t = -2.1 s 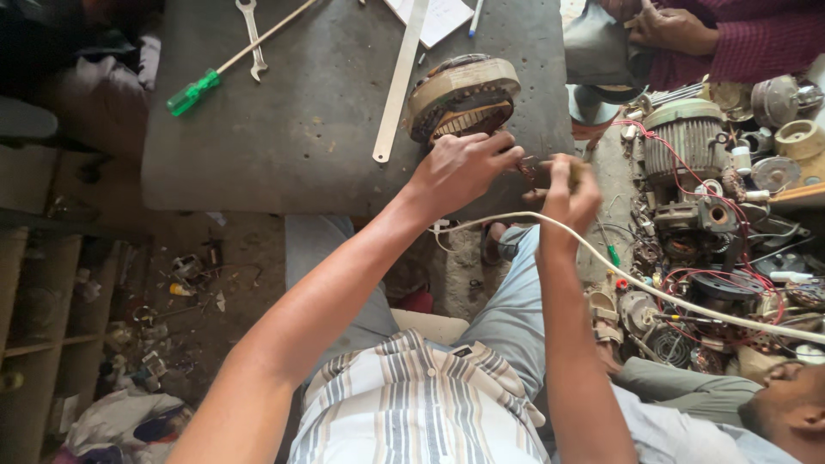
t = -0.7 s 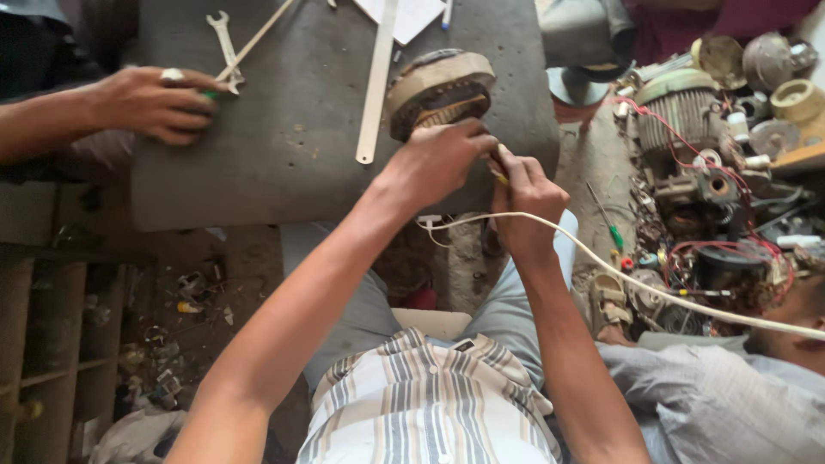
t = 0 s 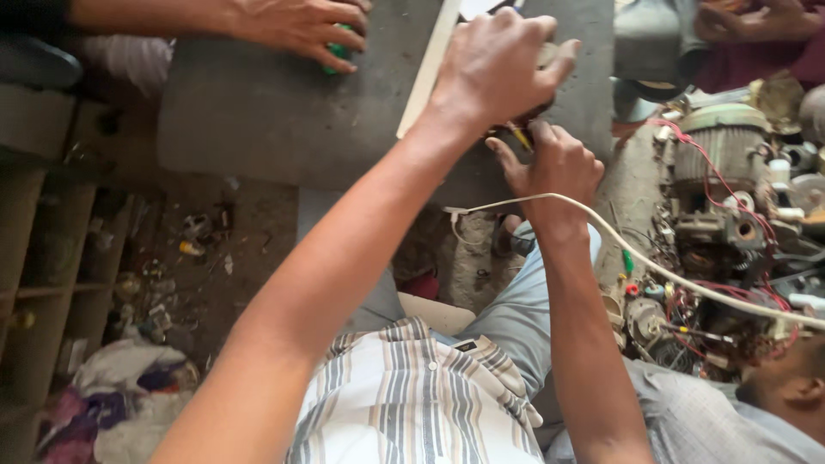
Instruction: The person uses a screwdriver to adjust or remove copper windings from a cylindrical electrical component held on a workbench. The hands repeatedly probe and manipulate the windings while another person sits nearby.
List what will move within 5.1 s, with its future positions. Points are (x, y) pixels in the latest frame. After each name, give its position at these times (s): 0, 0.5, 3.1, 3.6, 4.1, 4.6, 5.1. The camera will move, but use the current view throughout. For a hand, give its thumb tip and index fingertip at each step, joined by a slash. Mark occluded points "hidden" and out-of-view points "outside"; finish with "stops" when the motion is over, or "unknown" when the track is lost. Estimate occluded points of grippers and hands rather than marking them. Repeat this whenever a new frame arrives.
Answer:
motor stator with copper windings: (522, 77) (548, 82) hidden hidden (522, 73) (509, 61) (526, 62)
small yellow screwdriver: (520, 134) (569, 144) (606, 110) (564, 117) (570, 130) (549, 110) (557, 112)
left hand: (570, 46)/(537, 43) (594, 63)/(560, 57) unknown
right hand: (500, 136)/(528, 131) (536, 137)/(561, 150) (588, 93)/(567, 100) (550, 119)/(574, 73) (554, 144)/(546, 122) (533, 113)/(544, 96) (562, 102)/(539, 119)

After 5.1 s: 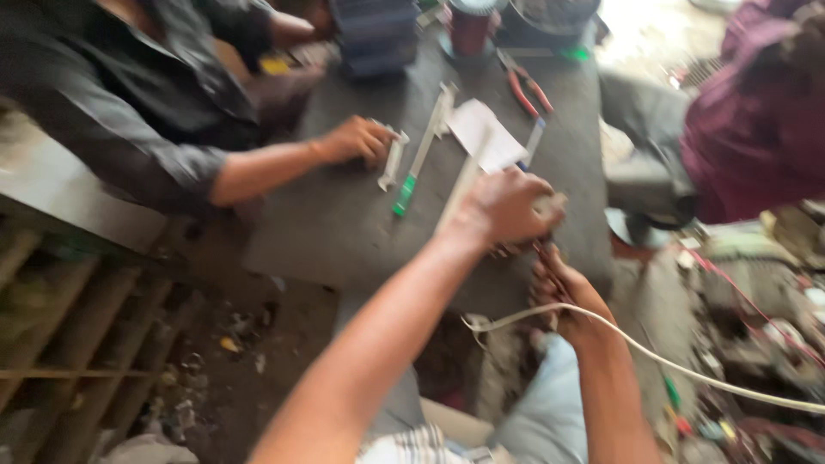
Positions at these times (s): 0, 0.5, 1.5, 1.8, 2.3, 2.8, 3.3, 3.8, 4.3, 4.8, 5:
motor stator with copper windings: (522, 222) (524, 218) (531, 221) (522, 215) (493, 207) (487, 204) (490, 230) (493, 228) (495, 221) (522, 240) (530, 227)
small yellow screwdriver: (551, 255) (557, 257) (565, 276) (605, 355) (588, 363) (524, 267) (532, 288) (528, 290) (525, 288) (579, 292) (585, 288)
left hand: (565, 204)/(552, 193) (560, 197)/(548, 194) (564, 201)/(546, 190) (559, 196)/(541, 193) (475, 237)/(455, 178) (459, 238)/(440, 180) (465, 243)/(454, 191) (466, 243)/(455, 195) (480, 252)/(476, 181) (527, 262)/(557, 247) (539, 250)/(564, 234)
right hand: (556, 247)/(539, 259) (533, 266)/(559, 254) (557, 264)/(535, 281) (583, 335)/(566, 338) (571, 348)/(574, 333) (510, 254)/(529, 257) (516, 283)/(512, 304) (507, 284)/(504, 304) (527, 292)/(533, 273) (552, 282)/(538, 293) (568, 275)/(544, 279)

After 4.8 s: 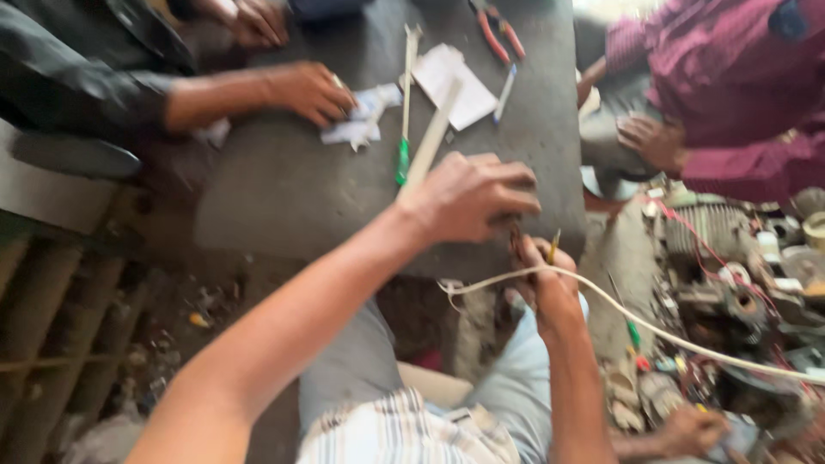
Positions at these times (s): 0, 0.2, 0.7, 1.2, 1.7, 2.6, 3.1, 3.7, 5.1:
motor stator with copper windings: (500, 206) (507, 193) (491, 171) (462, 164) (450, 133) (485, 163) (489, 158) (484, 152) (492, 138)
small yellow screwdriver: (552, 251) (558, 248) (562, 331) (528, 276) (461, 208) (551, 282) (532, 204) (526, 197) (590, 276)
white cable: (638, 322) (638, 322) (638, 322) (638, 322) (520, 242) (615, 314) (593, 251) (556, 281) (609, 301)
left hand: (504, 227)/(533, 212) (516, 214)/(539, 199) (509, 188)/(529, 154) (443, 203)/(439, 143) (438, 181)/(428, 121) (453, 184)/(466, 131) (454, 150)/(501, 107) (395, 226)/(392, 237) (484, 168)/(487, 107)
right hand: (527, 244)/(515, 255) (542, 236)/(520, 241) (562, 296)/(554, 291) (517, 269)/(528, 240) (454, 204)/(456, 186) (524, 262)/(533, 254) (509, 190)/(527, 173) (485, 198)/(516, 164) (553, 254)/(548, 258)

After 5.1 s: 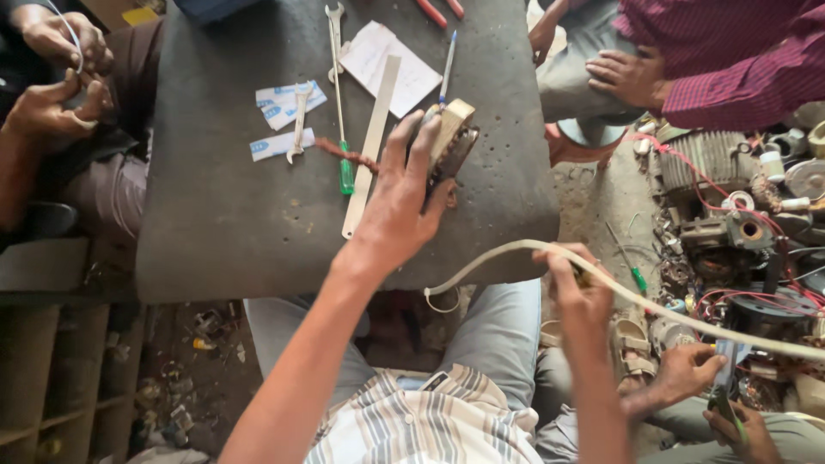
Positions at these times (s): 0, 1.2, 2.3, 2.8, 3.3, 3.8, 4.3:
small yellow screwdriver: (586, 273) hidden (504, 339) (625, 207) (591, 208) (572, 221) (577, 288)
white cable: (612, 286) (642, 320) (628, 322) (642, 302) (640, 287) (648, 276) (671, 289)
right hand: (542, 254)/(537, 257) (508, 332)/(504, 321) (495, 341)/(483, 339) (603, 199)/(597, 193) (575, 197)/(578, 179) (558, 214)/(572, 181) (564, 274)/(580, 276)

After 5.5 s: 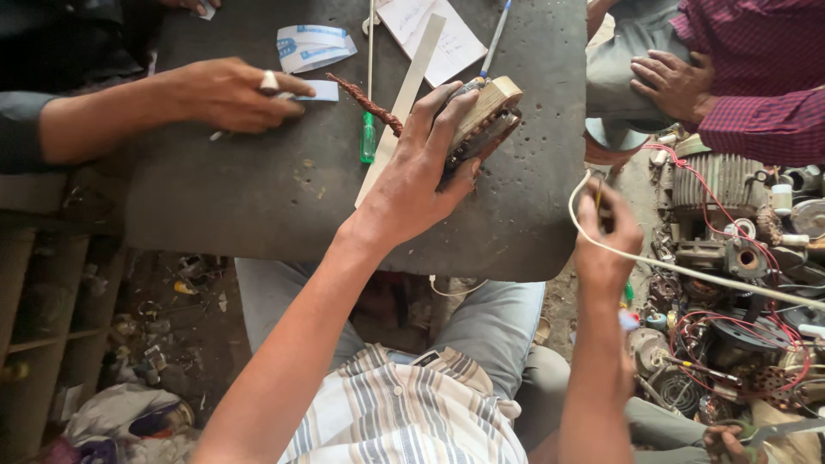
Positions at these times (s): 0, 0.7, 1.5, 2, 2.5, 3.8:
motor stator with copper windings: (480, 122) (478, 128) (479, 134) (482, 135) (481, 135) (511, 124)
small yellow screwdriver: (599, 206) (608, 299) (480, 263) (444, 225) (396, 238) (339, 178)
white cable: (651, 263) (682, 319) (654, 384) stops
left hand: (472, 169)/(471, 91) (470, 169)/(465, 95) (452, 176)/(472, 100) (450, 172)/(475, 101) (453, 169)/(476, 98) (494, 154)/(497, 86)
right hand: (585, 198)/(590, 182) (596, 282)/(599, 269) (475, 263)/(469, 236) (419, 229)/(427, 222) (386, 243)/(390, 233) (349, 186)/(353, 168)

